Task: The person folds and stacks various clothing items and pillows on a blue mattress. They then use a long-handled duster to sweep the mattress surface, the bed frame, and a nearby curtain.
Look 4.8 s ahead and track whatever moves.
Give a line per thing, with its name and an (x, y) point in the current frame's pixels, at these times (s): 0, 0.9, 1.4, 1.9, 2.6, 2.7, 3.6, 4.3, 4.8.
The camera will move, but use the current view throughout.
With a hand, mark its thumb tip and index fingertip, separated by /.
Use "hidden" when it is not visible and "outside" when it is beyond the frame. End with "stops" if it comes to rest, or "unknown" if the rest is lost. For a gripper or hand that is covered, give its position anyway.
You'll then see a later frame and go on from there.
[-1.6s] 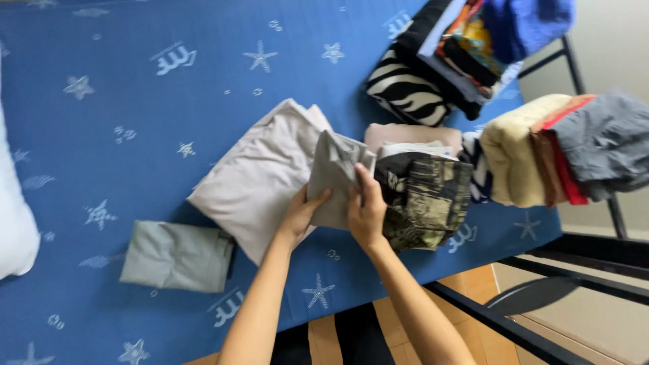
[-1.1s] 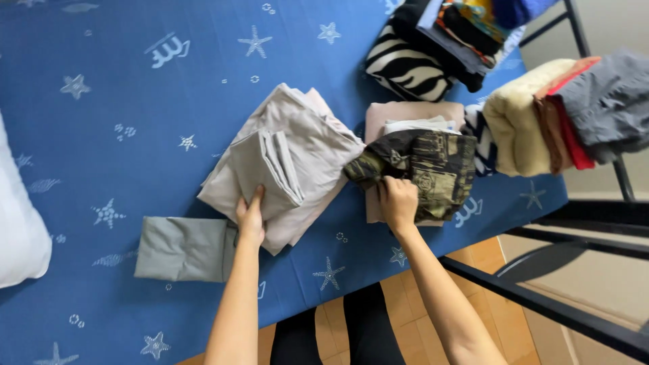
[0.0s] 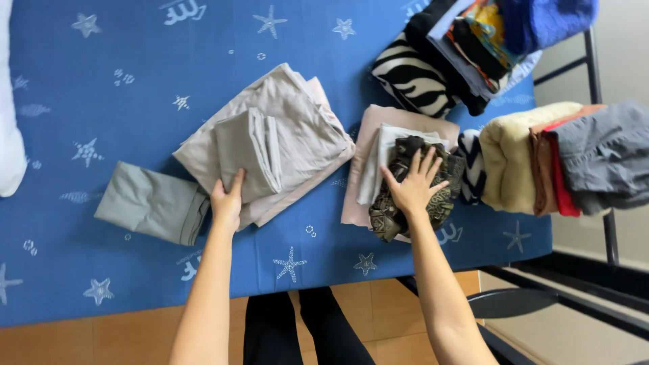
small folded light grey cloth: (248, 154) (140, 209) (149, 229) (232, 154) (266, 153) (267, 150) (203, 186) stops
small folded grey-green cloth: (152, 203) (152, 203) (140, 196) (251, 109) (272, 118) (272, 114) hidden (212, 137) (212, 137)
plain white pillow: (8, 142) (8, 142) (8, 142) (8, 142) (8, 142) (8, 142) (8, 142) (8, 142) outside
left hand: (241, 171)/(238, 172) (146, 237)/(151, 239) (132, 233)/(147, 227) (221, 167)/(185, 138) (262, 178)/(233, 143) (263, 178)/(234, 144) outside outside outside/(16, 261)
right hand: (382, 170)/(420, 148) (172, 192)/(163, 168) (143, 222)/(169, 205) (240, 159)/(269, 143) (274, 156)/(302, 146) (278, 154)/(306, 143) outside outside outside

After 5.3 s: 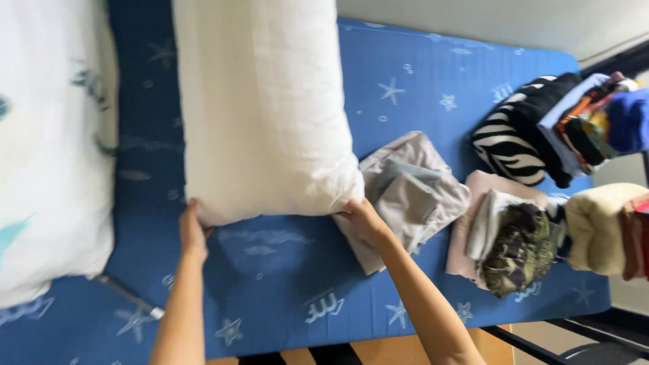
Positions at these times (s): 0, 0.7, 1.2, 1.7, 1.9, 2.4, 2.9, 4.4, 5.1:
plain white pillow: (266, 106) (333, 104) (464, 109) (465, 102) (377, 85) stops
feather-print pillow: hidden hidden hidden hidden hidden outside (152, 102) (497, 109) (450, 106)
left hand: (192, 201)/(199, 200) (243, 177)/(250, 169) (430, 191)/(405, 173) (386, 166)/(370, 153) (319, 172)/(295, 154) (130, 267)/(140, 259) (137, 192)/(154, 197) (361, 146)/(341, 128) outside
right hand: (342, 205)/(338, 195) (421, 88)/(419, 84) (502, 137)/(507, 130) (424, 153)/(448, 134) (360, 172)/(373, 152) outside (246, 163)/(253, 141) (506, 158)/(533, 151) (54, 247)/(54, 213)

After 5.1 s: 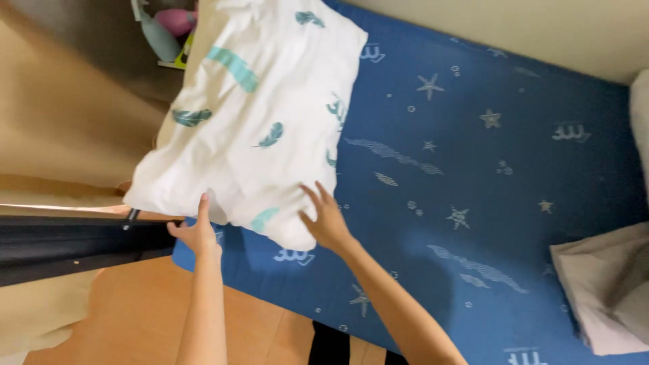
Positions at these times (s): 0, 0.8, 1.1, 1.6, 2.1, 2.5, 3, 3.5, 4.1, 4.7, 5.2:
feather-print pillow: (253, 122) (383, 138) (376, 168) (511, 159) (564, 175) (555, 182) stops
long-handled grey fluffy duster: (358, 256) (358, 256) (358, 256) (358, 256) (358, 256) (358, 256) (253, 153) (278, 114) (293, 88) (280, 99) (407, 141)
left hand: (209, 197)/(167, 222) (397, 275)/(405, 247) (320, 188)/(317, 184) (464, 173)/(469, 173) (486, 210)/(472, 195) (326, 213)/(318, 202) (210, 264)/(194, 248) (209, 288)/(197, 249) (209, 286)/(197, 247) (211, 286)/(199, 247) (250, 290)/(229, 269)
right hand: (301, 212)/(305, 186) (392, 174)/(453, 150) (411, 213)/(410, 206) outside (565, 210)/(602, 189) (373, 225)/(375, 212) (319, 237)/(327, 236) (300, 211)/(302, 211) (299, 176)/(303, 181) (312, 189)/(315, 190) (415, 230)/(416, 235)

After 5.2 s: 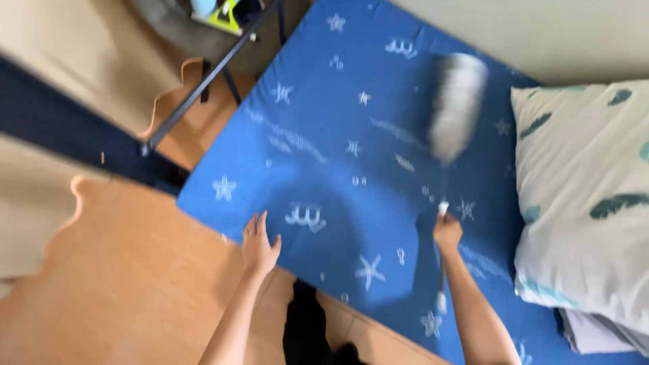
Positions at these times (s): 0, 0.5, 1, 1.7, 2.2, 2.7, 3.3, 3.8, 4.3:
long-handled grey fluffy duster: (453, 127) (312, 176) (339, 182) (420, 261) (403, 238) (228, 185) (396, 174) (428, 134) (297, 97)
left hand: (279, 237)/(263, 212) (297, 275)/(282, 250) (188, 319)/(170, 296) (187, 306)/(188, 281) (224, 293)/(227, 269) (256, 291)/(259, 267) (251, 267)/(254, 249) (302, 227)/(303, 213) (325, 193)/(322, 179)
right hand: (439, 211)/(438, 217) (390, 265)/(393, 263) (327, 281)/(329, 278) (343, 324)/(339, 321) (371, 345)/(372, 347) (287, 294)/(294, 289) (330, 248)/(338, 245) (411, 230)/(412, 231) (367, 187)/(367, 179)

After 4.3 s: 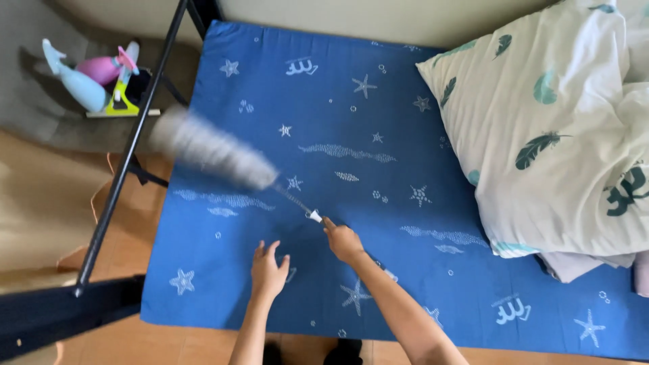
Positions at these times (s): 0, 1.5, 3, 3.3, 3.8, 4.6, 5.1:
feather-print pillow: (548, 137) (548, 137) (548, 137) (548, 137) (548, 137) (544, 114) (401, 109)
long-handled grey fluffy duster: (233, 160) (380, 162) (486, 258) (249, 251) (413, 208) (440, 182) (440, 182)
left hand: (287, 255)/(278, 241) (272, 249)/(267, 220) (326, 321)/(313, 297) (289, 323)/(279, 302) (317, 298)/(309, 279) (441, 223)/(429, 206) (357, 202)/(341, 190)
right hand: (329, 227)/(327, 218) (385, 289)/(393, 278) (443, 347)/(438, 346) (336, 341)/(334, 328) (468, 319)/(470, 310) (524, 149)/(547, 142) (362, 209)/(357, 165)

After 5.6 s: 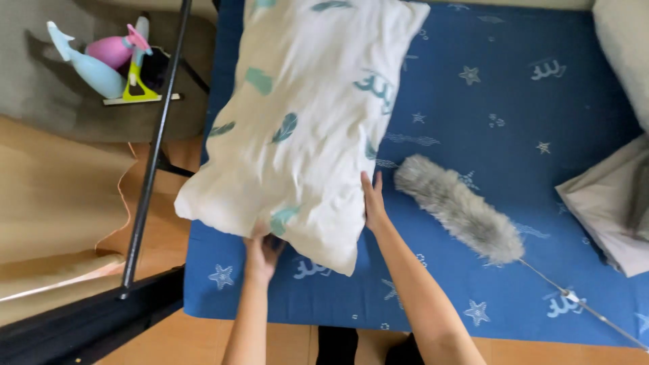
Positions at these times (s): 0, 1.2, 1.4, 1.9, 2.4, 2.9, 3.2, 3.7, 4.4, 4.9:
plain white pillow: (621, 56) (621, 56) (621, 56) (621, 56) (621, 56) (621, 56) (621, 56) (621, 56) (621, 56) outside
feather-print pillow: outside outside outside outside (613, 121) (570, 117) (508, 117) (221, 127) (235, 98) (235, 98)
feather-print pillow: (299, 127) (298, 89) outside stops
long-handled grey fluffy duster: (477, 223) (477, 223) (477, 223) (450, 182) (448, 195) stops
left hand: (266, 228)/(269, 218) (284, 204)/(260, 181) (349, 207)/(323, 187) (457, 213)/(430, 186) (479, 134)/(507, 138) (466, 190)/(463, 181) (380, 150)/(378, 142) (169, 194)/(111, 197) (372, 151)/(341, 129) (568, 172)/(556, 169)
right hand: (363, 174)/(375, 173) (354, 204)/(349, 189) (450, 185)/(451, 170) outside (623, 207)/(629, 200) outside (638, 97)/(629, 73) (324, 139)/(322, 141) (577, 162)/(597, 146) outside

